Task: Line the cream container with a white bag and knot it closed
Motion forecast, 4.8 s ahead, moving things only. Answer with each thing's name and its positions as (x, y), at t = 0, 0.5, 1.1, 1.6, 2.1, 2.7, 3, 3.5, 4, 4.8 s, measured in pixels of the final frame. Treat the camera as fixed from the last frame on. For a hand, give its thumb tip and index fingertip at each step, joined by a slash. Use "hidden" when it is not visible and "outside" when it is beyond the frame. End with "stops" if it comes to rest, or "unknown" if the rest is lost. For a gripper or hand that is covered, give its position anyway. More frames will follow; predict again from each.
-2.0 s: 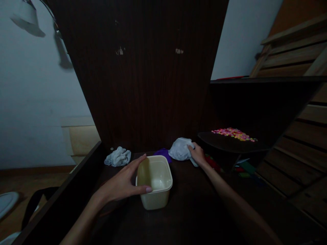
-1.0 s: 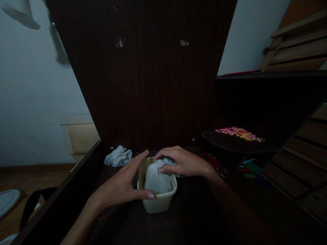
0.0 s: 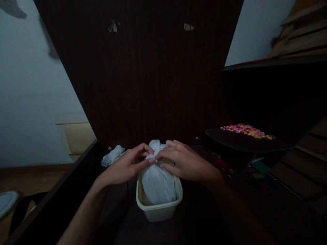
left hand: (155, 159)/(154, 158) (153, 163)/(156, 155) (152, 159)/(152, 161) (151, 156)/(155, 157) (152, 157)/(154, 157) (150, 156)/(153, 159) (148, 154)/(151, 156) (148, 156)/(150, 159) (151, 156)/(153, 159) (155, 158)/(158, 158)
right hand: (160, 165)/(156, 163) (162, 160)/(153, 155) (158, 160)/(152, 161) (160, 158)/(158, 160) (163, 161)/(161, 162) (161, 164)/(163, 167) (164, 164)/(163, 165) (158, 162)/(155, 162) (162, 163)/(165, 164) (162, 162)/(166, 164)

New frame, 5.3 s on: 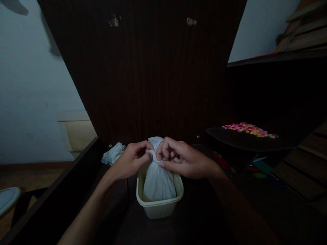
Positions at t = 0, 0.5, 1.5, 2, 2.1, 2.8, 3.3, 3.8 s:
left hand: (153, 154)/(154, 157) (154, 153)/(150, 161) (153, 157)/(153, 160) (157, 156)/(154, 163) (156, 157)/(153, 163) (156, 154)/(152, 162) (155, 161)/(152, 164) (156, 156)/(153, 163)
right hand: (161, 165)/(168, 160) (162, 161)/(155, 158) (165, 165)/(169, 158) (163, 161)/(158, 161) (164, 161)/(160, 161) (163, 162)/(161, 162) (169, 165)/(178, 162) (161, 163)/(161, 163)

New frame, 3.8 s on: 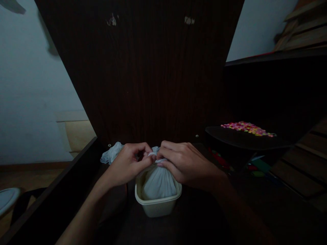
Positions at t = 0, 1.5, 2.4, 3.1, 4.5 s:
filled white plastic bag: (159, 181) (160, 177) (160, 178) (158, 175) (159, 157)
left hand: (155, 155)/(151, 162) (154, 158)/(151, 162) (155, 158)/(151, 162) (148, 151)/(142, 158) (165, 157)/(163, 146)
right hand: (160, 162)/(159, 162) (168, 159)/(173, 164) (168, 154)/(170, 160) (178, 146)/(172, 141) (175, 117)/(180, 123)

